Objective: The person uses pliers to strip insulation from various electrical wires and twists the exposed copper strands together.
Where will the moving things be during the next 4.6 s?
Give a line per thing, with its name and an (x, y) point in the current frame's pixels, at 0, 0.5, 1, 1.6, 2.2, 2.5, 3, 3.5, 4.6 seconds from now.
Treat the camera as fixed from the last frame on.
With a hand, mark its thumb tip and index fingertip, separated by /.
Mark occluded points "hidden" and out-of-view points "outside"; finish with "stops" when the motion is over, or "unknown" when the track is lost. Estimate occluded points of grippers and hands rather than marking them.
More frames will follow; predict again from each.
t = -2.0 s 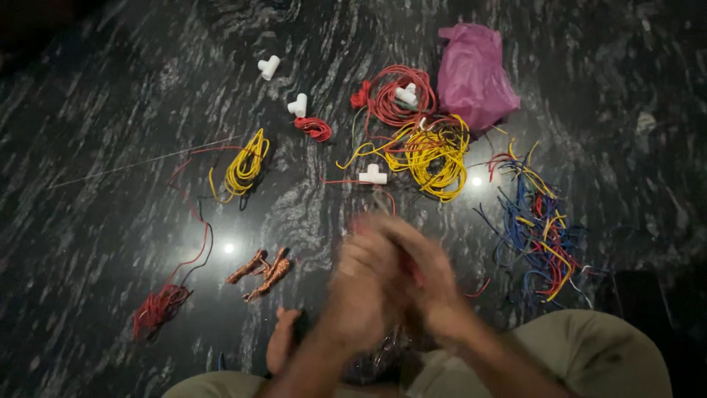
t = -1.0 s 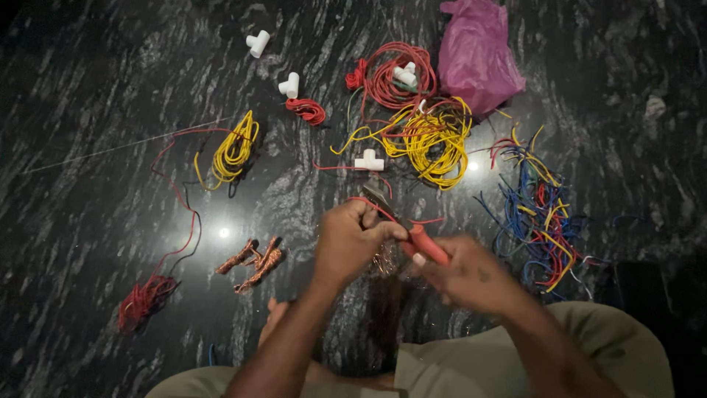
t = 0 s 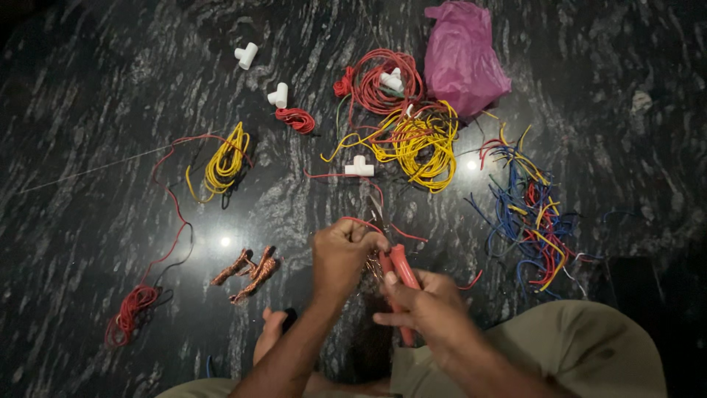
red-handled pliers: (392, 256) (411, 224) (393, 241) (399, 242) (394, 241) (403, 239) (408, 235) (396, 243) (427, 200)
short red wire with copper core: (370, 226) (386, 248) (356, 205) (358, 209) (360, 209) (361, 214) (363, 215) (366, 214) (360, 192)
left hand: (380, 238)/(358, 248) (395, 275)/(383, 301) (313, 205)/(310, 148) (365, 213)/(365, 232) (365, 214)/(368, 232) (374, 234)/(374, 239) (400, 242)/(356, 239) (393, 242)/(356, 239) (360, 201)/(364, 219)
right hand: (390, 273)/(382, 280) (410, 244)/(404, 268) (391, 264)/(390, 258) (394, 265)/(391, 275) (398, 265)/(404, 262) (410, 262)/(425, 265) (409, 262)/(424, 277) (399, 266)/(397, 280) (439, 212)/(444, 173)

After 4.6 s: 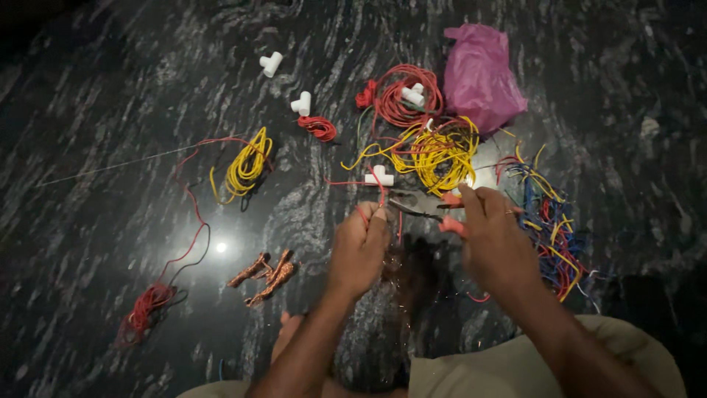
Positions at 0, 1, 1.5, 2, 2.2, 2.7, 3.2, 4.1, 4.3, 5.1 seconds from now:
red-handled pliers: (444, 212) (436, 224) (463, 214) (424, 232) (424, 225) (426, 230) (426, 226) (419, 242) (418, 245) (423, 240)
short red wire with copper core: (381, 201) (379, 206) (356, 214) (372, 213) (369, 214) (372, 209) (373, 210) (374, 218) (376, 218) (384, 216)
left hand: (382, 209)/(384, 227) (417, 239)/(381, 232) (388, 220)/(350, 246) (389, 229)/(370, 237) (394, 229)/(374, 237) (416, 235)/(371, 240) (413, 231)/(373, 235) (411, 230)/(376, 236) (412, 233)/(381, 245) (403, 237)/(388, 243)
right hand: (456, 225)/(463, 187) (436, 233)/(441, 218) (444, 223)/(441, 242) (440, 250)/(430, 213) (438, 240)/(429, 199) (432, 233)/(426, 217) (443, 244)/(428, 200) (422, 252)/(425, 252) (418, 254)/(426, 257) (421, 254)/(408, 245)

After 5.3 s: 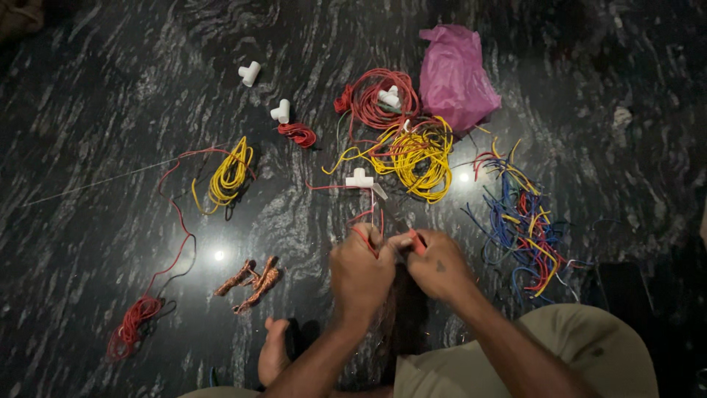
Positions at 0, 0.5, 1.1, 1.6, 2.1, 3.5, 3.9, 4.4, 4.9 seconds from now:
red-handled pliers: (412, 234) (412, 225) (488, 181) (418, 229) (407, 230) (417, 226) (428, 216) (435, 199) (471, 197)
short red wire with copper core: (371, 212) (382, 214) (400, 250) (354, 200) (360, 199) (391, 222) (411, 237) (426, 284) (381, 209)
left hand: (402, 236)/(376, 245) (405, 243)/(386, 246) (436, 257)/(411, 264) (355, 206)/(371, 215) (359, 208)/(376, 215) (395, 234)/(408, 239) (411, 248)/(423, 256) (431, 264)/(444, 273) (381, 215)/(395, 220)
right hand: (409, 250)/(402, 242) (409, 239)/(407, 234) (475, 183)/(464, 187) (418, 246)/(413, 254) (404, 253)/(402, 250) (411, 245)/(406, 234) (411, 232)/(412, 233) (433, 200)/(426, 211) (465, 202)/(449, 209)

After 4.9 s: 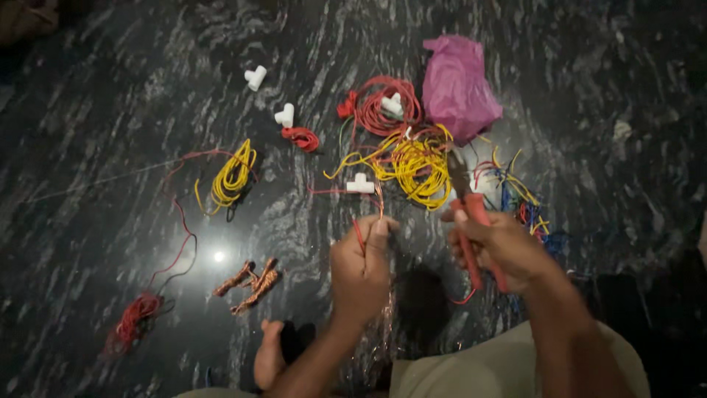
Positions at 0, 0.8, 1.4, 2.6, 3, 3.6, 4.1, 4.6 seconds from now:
red-handled pliers: (467, 206) (485, 222) (478, 230) (480, 219) (479, 217) (413, 224) (421, 230) (426, 230)
short red wire with copper core: (379, 216) (374, 212) (370, 212) (474, 167) (460, 162) (351, 222) (364, 236) (349, 235)
left hand: (379, 222)/(392, 227) (375, 218)/(389, 224) (377, 219)/(383, 223) (490, 172)/(476, 174) (460, 156)/(471, 163) (371, 231)/(374, 197) (375, 267)/(378, 219) (323, 198)/(337, 205)
right hand: (461, 210)/(446, 217) (473, 213)/(475, 212) (452, 241)/(458, 229) (459, 255)/(464, 217) (457, 248)/(465, 215) (408, 252)/(394, 231) (396, 252)/(400, 225) (399, 250)/(405, 229)

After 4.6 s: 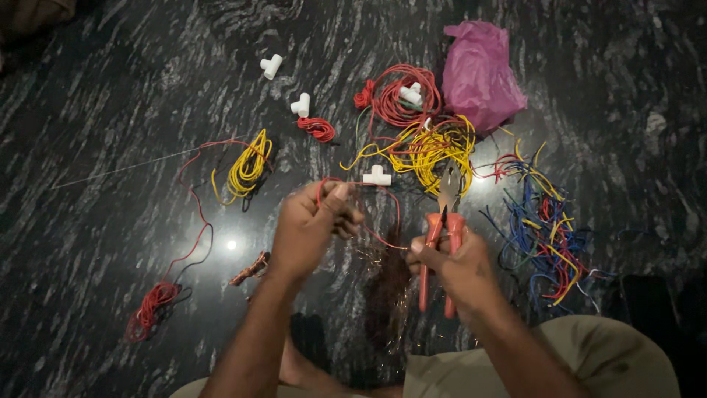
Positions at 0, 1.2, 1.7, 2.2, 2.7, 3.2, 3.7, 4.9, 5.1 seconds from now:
red-handled pliers: (445, 223) (559, 196) (504, 200) (443, 217) (441, 216) (402, 225) (397, 232) (401, 226) (400, 237)
short red wire with copper core: (366, 227) (280, 197) (426, 212) (352, 186) (314, 168) (355, 195) (365, 200) (367, 200) (370, 202)
left hand: (340, 189)/(354, 196) (267, 182)/(283, 186) (402, 221)/(427, 228) (358, 195)/(369, 188) (318, 184)/(329, 180) (351, 208)/(362, 210) (354, 205)/(362, 213) (367, 208)/(356, 217) (363, 213)/(359, 220)
right hand: (417, 244)/(424, 222) (528, 194)/(539, 182) (481, 206)/(487, 185) (418, 240)/(423, 207) (426, 249)/(423, 222) (399, 259)/(388, 246) (419, 264)/(403, 223) (407, 255)/(404, 240) (394, 267)/(396, 264)

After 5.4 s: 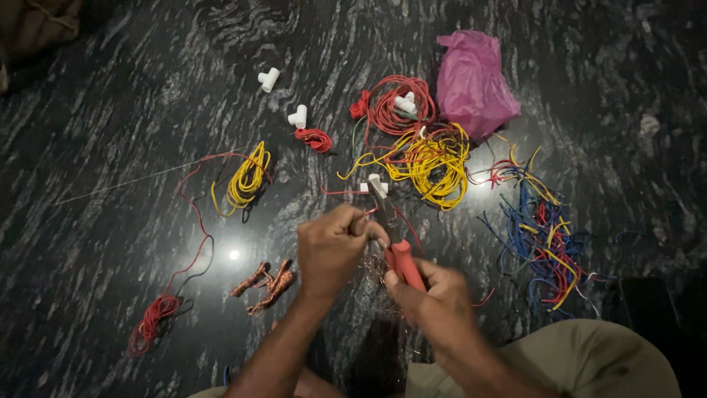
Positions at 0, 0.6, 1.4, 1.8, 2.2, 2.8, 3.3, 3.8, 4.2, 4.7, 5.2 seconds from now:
red-handled pliers: (397, 249) (397, 245) (390, 250) (391, 247) (399, 239) (389, 245) (400, 238) (395, 244) (393, 246) (426, 224) (425, 222)
short red wire with copper core: (372, 211) (367, 207) (359, 213) (356, 214) (352, 207) (364, 209) (354, 208) (355, 209) (356, 209) (348, 209) (352, 212)
left hand: (363, 217)/(358, 224) (365, 214)/(361, 212) (347, 231)/(350, 223) (349, 222)/(350, 219) (380, 229)/(350, 232) (361, 215)/(351, 229) (359, 215)/(368, 221) (358, 216)/(364, 223) (356, 213)/(360, 225) (341, 212)/(346, 206) (349, 218)/(344, 218)
right hand: (387, 278)/(385, 273) (398, 275)/(392, 289) (400, 275)/(406, 259) (400, 270)/(400, 252) (411, 266)/(406, 260) (383, 268)/(377, 268) (420, 266)/(407, 233) (396, 268)/(394, 256) (397, 272)/(389, 271) (453, 245)/(439, 197) (440, 232)/(443, 196)

